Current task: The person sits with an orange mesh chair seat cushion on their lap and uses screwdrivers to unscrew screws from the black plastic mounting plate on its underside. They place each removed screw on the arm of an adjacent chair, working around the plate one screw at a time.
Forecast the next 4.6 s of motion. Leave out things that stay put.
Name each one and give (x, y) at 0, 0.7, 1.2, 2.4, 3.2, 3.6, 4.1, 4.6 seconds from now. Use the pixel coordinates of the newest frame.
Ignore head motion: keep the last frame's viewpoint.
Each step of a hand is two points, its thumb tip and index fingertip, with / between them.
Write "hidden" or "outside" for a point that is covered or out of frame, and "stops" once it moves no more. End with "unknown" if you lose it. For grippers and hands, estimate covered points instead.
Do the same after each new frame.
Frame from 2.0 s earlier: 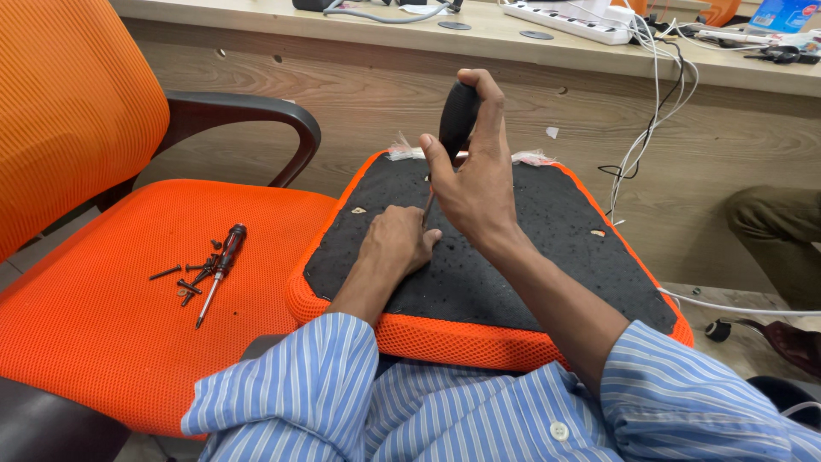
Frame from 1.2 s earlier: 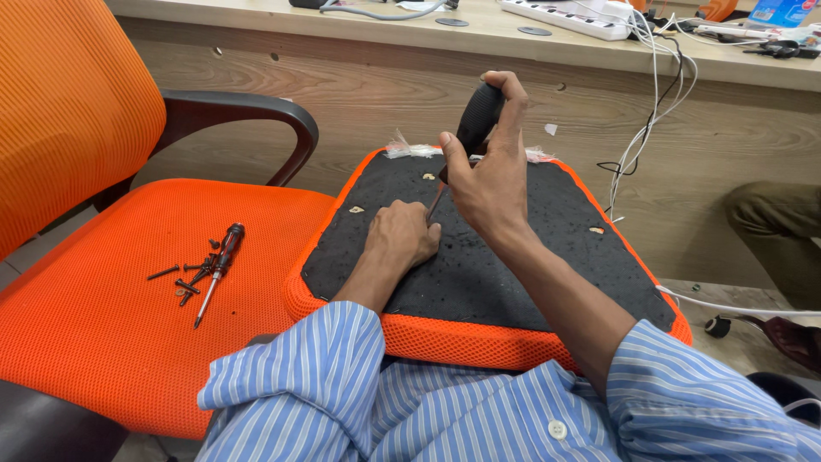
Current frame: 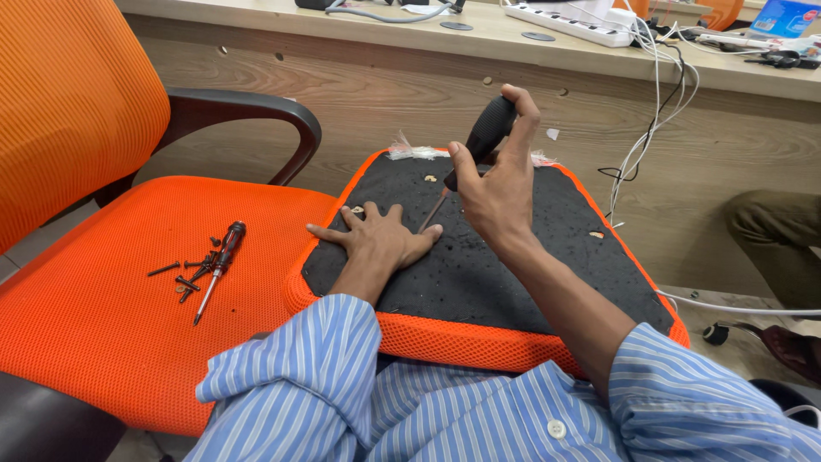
large black-handled screwdriver: (477, 146) (495, 171) (495, 179) (489, 159) (478, 156) (478, 155) (484, 154) (485, 153)
orange seat cushion with black underside: (486, 258) (505, 262) stops
left hand: (437, 233)/(397, 215) (435, 241)/(402, 221) (447, 251)/(412, 240) (446, 267)/(449, 255) (444, 264)/(449, 252) (445, 267)/(444, 251) (449, 265)/(433, 257) (443, 268)/(439, 252)
right hand: (457, 144)/(509, 88) (482, 162)/(539, 124) (473, 181)/(544, 133) (461, 168)/(543, 106) (429, 164)/(503, 91) (448, 160)/(513, 86) (460, 170)/(504, 114) (462, 177)/(478, 143)

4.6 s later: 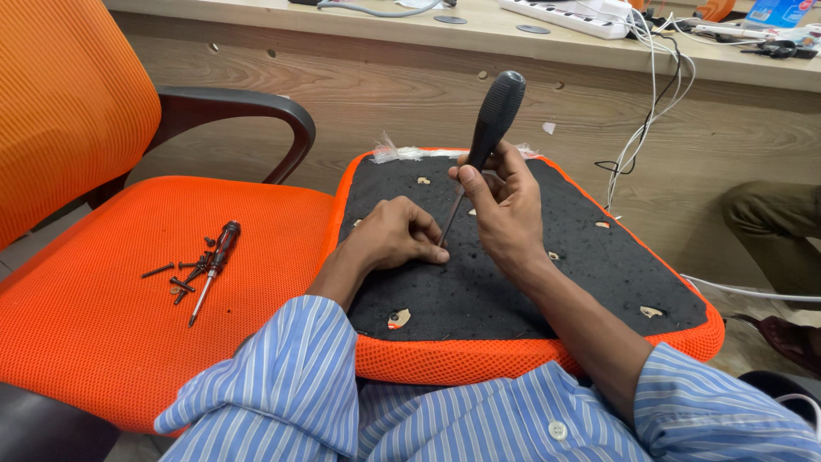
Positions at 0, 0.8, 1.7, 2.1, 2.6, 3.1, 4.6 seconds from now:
large black-handled screwdriver: (484, 144) (469, 145) (456, 150) (463, 142) (455, 145) (455, 146) (473, 141)
right hand: (460, 169)/(476, 134) (460, 173)/(461, 138) (434, 190)/(451, 154) (455, 176)/(464, 136) (443, 183)/(455, 143) (440, 185)/(456, 147) (452, 176)/(468, 140)

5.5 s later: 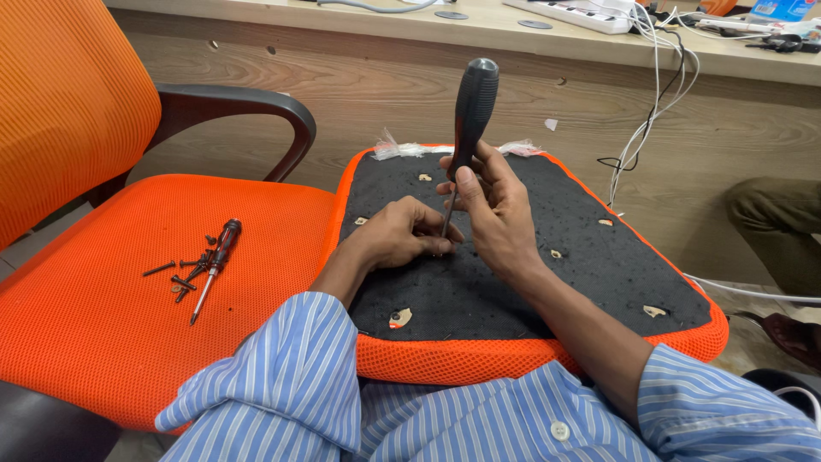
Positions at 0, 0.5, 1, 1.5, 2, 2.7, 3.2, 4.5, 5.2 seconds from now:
left hand: (449, 251)/(458, 241) (447, 256)/(446, 244) (447, 254)/(443, 243) (454, 253)/(440, 244) (457, 259)/(424, 250) (444, 254)/(453, 243) (445, 254)/(445, 246) stops
right hand: (460, 170)/(458, 137) (450, 179)/(466, 134) (448, 179)/(463, 140) (457, 174)/(464, 136) (459, 172)/(469, 136) (458, 174)/(478, 120) (446, 181)/(467, 132) (458, 175)/(466, 135) (456, 170)/(464, 139)

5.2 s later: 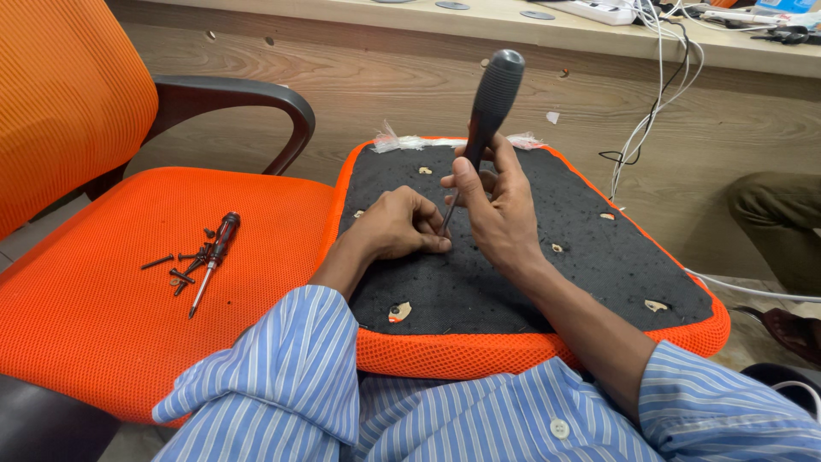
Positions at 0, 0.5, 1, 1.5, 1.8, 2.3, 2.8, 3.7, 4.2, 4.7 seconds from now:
left hand: (445, 249)/(440, 240) (449, 256)/(452, 239) (453, 256)/(443, 242) (447, 245)/(458, 234) (446, 249)/(441, 238) (447, 251)/(461, 237) (454, 258)/(436, 244) (446, 255)/(441, 240) (449, 248)/(458, 236) (446, 250)/(447, 236)
right hand: (458, 162)/(466, 130) (464, 163)/(480, 115) (451, 171)/(470, 125) (470, 163)/(481, 115) (457, 164)/(466, 128) (456, 166)/(469, 126) (452, 168)/(471, 125) (452, 170)/(471, 124) (471, 161)/(491, 110) (457, 166)/(478, 114)

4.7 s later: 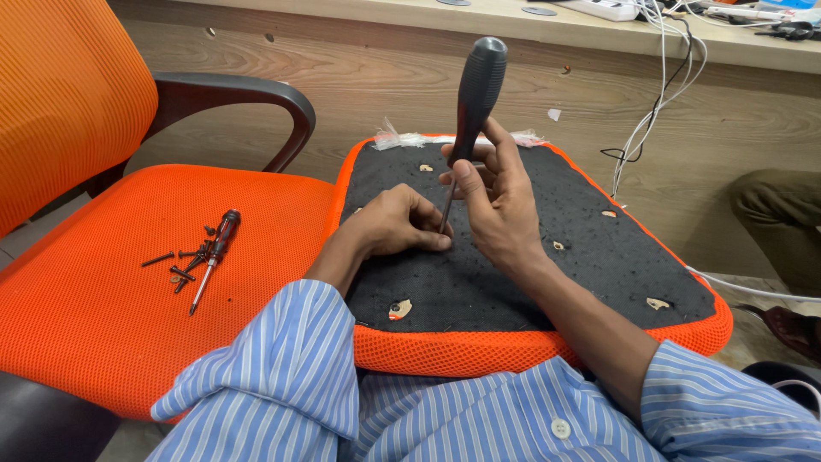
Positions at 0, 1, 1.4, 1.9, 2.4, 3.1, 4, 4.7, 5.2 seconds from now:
right hand: (457, 164)/(478, 111) (436, 188)/(458, 148) (437, 181)/(462, 146) (464, 166)/(471, 117) (468, 160)/(481, 113) (453, 166)/(471, 119) (468, 161)/(483, 112) (466, 163)/(477, 115) (458, 164)/(473, 116)

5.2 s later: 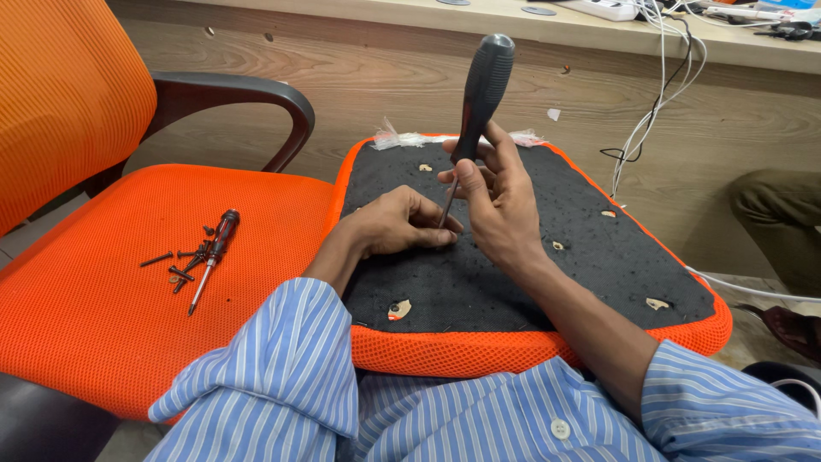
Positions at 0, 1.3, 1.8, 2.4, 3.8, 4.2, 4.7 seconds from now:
left hand: (452, 242)/(457, 232) (447, 248)/(453, 232) (450, 249)/(439, 241) (449, 245)/(458, 233) (446, 236)/(442, 232) (448, 240)/(452, 233) (453, 244)/(442, 238)
right hand: (459, 163)/(474, 116) (456, 164)/(478, 118) (455, 166)/(481, 116) (471, 158)/(481, 115) (465, 161)/(484, 113) (472, 159)/(489, 109) (455, 166)/(479, 115)

